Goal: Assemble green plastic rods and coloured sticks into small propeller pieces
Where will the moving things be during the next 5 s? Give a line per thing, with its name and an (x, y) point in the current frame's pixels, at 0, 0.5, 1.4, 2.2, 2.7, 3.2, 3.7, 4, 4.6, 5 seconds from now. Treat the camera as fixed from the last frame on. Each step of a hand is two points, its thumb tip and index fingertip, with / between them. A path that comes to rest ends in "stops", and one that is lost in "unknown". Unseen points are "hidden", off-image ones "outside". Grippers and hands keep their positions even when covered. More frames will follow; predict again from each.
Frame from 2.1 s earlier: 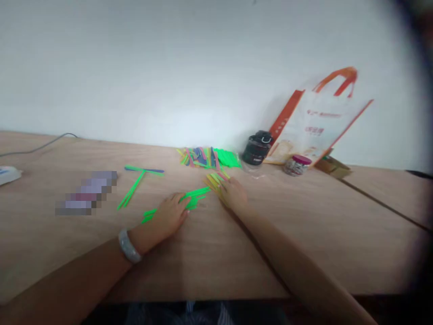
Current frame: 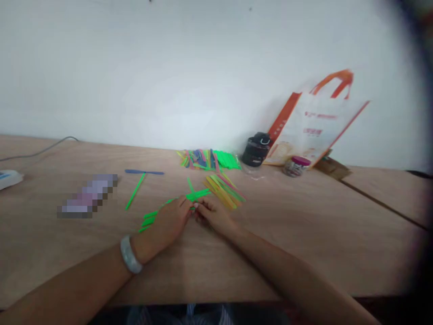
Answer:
green propeller blade: (194, 196) (194, 196) hidden hidden (231, 188) (231, 188) (231, 188) (231, 188) hidden hidden
blue propeller blade: (144, 172) (144, 172) (144, 172) (144, 173) (201, 187) (199, 198) (197, 203) (196, 203) (218, 177) (215, 192)
green plastic rod: (135, 191) (135, 191) (135, 191) (142, 178) (168, 193) (171, 207) (173, 207) (173, 207) (170, 208) hidden
left hand: (191, 210)/(191, 210) (192, 209)/(191, 210) (190, 214)/(196, 212) (143, 183)/(142, 179) (175, 192)/(183, 186) (191, 208)/(192, 208) (191, 211)/(191, 211) (191, 210)/(191, 211) (188, 204)/(187, 208) (188, 215)/(193, 205)
right hand: (194, 204)/(197, 212) (194, 204)/(198, 212) (222, 185)/(220, 187) (221, 187)/(219, 189) (212, 186)/(207, 196) (198, 201)/(202, 210) (195, 206)/(199, 213) (195, 206)/(199, 213) (215, 185)/(214, 194) (217, 190)/(216, 192)

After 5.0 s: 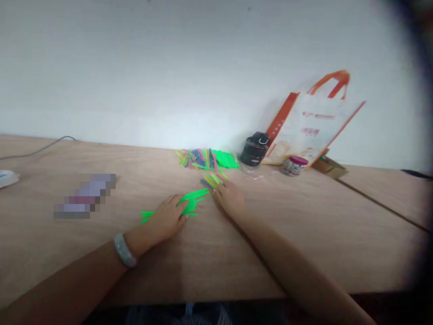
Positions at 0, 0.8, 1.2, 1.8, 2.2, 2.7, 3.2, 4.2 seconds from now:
left hand: (186, 214)/(191, 204) (181, 206)/(186, 197) (178, 203)/(186, 197) (181, 206)/(186, 197) (183, 207)/(186, 197) (196, 231)/(202, 230) stops
right hand: (215, 189)/(215, 191) (212, 192)/(211, 194) (210, 195)/(209, 198) (210, 195)/(210, 198) (213, 191)/(212, 193) (199, 223)/(198, 223) stops

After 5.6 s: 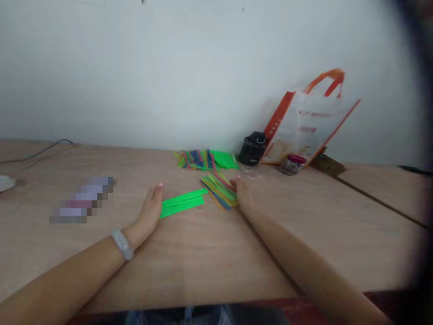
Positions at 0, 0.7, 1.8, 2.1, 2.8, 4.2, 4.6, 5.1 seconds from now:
bunch of green plastic rods: (179, 203) (182, 201) (190, 196) (187, 200) stops
bunch of coloured propeller blades: (221, 191) (216, 185) (219, 185) stops
left hand: (162, 184)/(166, 188) (181, 214)/(187, 208) (191, 204)/(191, 203) (192, 209)/(189, 206) (186, 202)/(187, 202) (191, 203)/(196, 197) (188, 201)/(197, 193) (186, 201)/(195, 193)
right hand: (237, 176)/(229, 181) (213, 205)/(208, 200) (216, 188)/(217, 187) (215, 191)/(215, 191) (220, 189)/(219, 190) (205, 194)/(198, 191) stops

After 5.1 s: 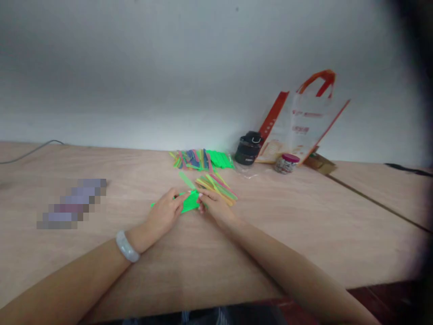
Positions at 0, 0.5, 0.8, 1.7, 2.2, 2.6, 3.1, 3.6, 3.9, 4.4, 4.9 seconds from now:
green propeller blade: (196, 190) (194, 189) (193, 190) (139, 181) stops
green plastic rod: (175, 199) (174, 199) (174, 200) (132, 187) (122, 202) stops
orange propeller blade: hidden hidden hidden hidden hidden hidden (210, 191) (203, 189) (198, 192) (193, 193) (193, 193)
green plastic rod: hidden hidden hidden hidden hidden hidden (180, 214) (176, 207) (175, 202) stops
left hand: (181, 202)/(190, 194) (181, 204)/(189, 196) (179, 203)/(189, 198) (131, 187)/(132, 192) (162, 191)/(164, 188) (186, 214)/(186, 213) (189, 215)/(187, 214) (187, 208)/(188, 206) (184, 206)/(193, 197) (183, 206)/(190, 200) (182, 207)/(191, 201)
right hand: (198, 194)/(191, 194) (196, 199)/(189, 192) (195, 201)/(187, 194) (215, 184)/(210, 180) (214, 191)/(214, 193) (216, 190)/(215, 192) (208, 190)/(204, 188) (205, 191)/(200, 192) (202, 193)/(195, 195) (197, 198)/(189, 198) (197, 200)/(189, 198)

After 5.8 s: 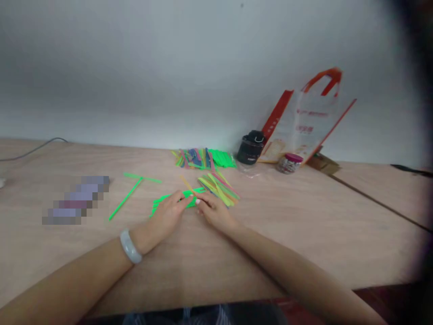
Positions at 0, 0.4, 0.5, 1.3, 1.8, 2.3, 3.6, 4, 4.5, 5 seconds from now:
orange propeller blade: (194, 192) (193, 193) (192, 193) (139, 181) stops
green plastic rod: (176, 201) (174, 201) (173, 201) (135, 185) (129, 191) (122, 201) stops
left hand: (185, 203)/(192, 199) (186, 202)/(190, 202) (186, 202)/(190, 201) (134, 184)/(135, 181) (142, 182)/(139, 178) (187, 212)/(189, 209) (188, 206)/(195, 199) stops
right hand: (197, 200)/(189, 196) (196, 198)/(188, 195) (195, 199)/(187, 194) (219, 188)/(217, 188) (220, 189)/(219, 190) (223, 186)/(221, 188) (204, 194)/(197, 197) (201, 194)/(193, 198) (198, 199)/(192, 200) (198, 201)/(189, 198)

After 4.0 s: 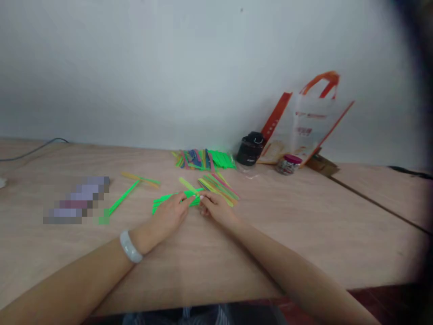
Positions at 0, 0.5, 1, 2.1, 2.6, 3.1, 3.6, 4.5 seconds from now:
yellow propeller blade: (196, 191) (195, 193) (193, 192) (193, 193) (142, 176) (139, 181) stops
green plastic rod: (177, 200) (176, 202) (175, 202) (175, 203) (137, 183) (133, 187) (136, 185) (129, 200)
left hand: (186, 206)/(194, 198) (185, 205)/(192, 198) (185, 205)/(192, 199) (183, 203)/(190, 198) (139, 180)/(139, 178) (130, 186)/(130, 185) (136, 185)/(135, 181) (186, 211)/(187, 211)

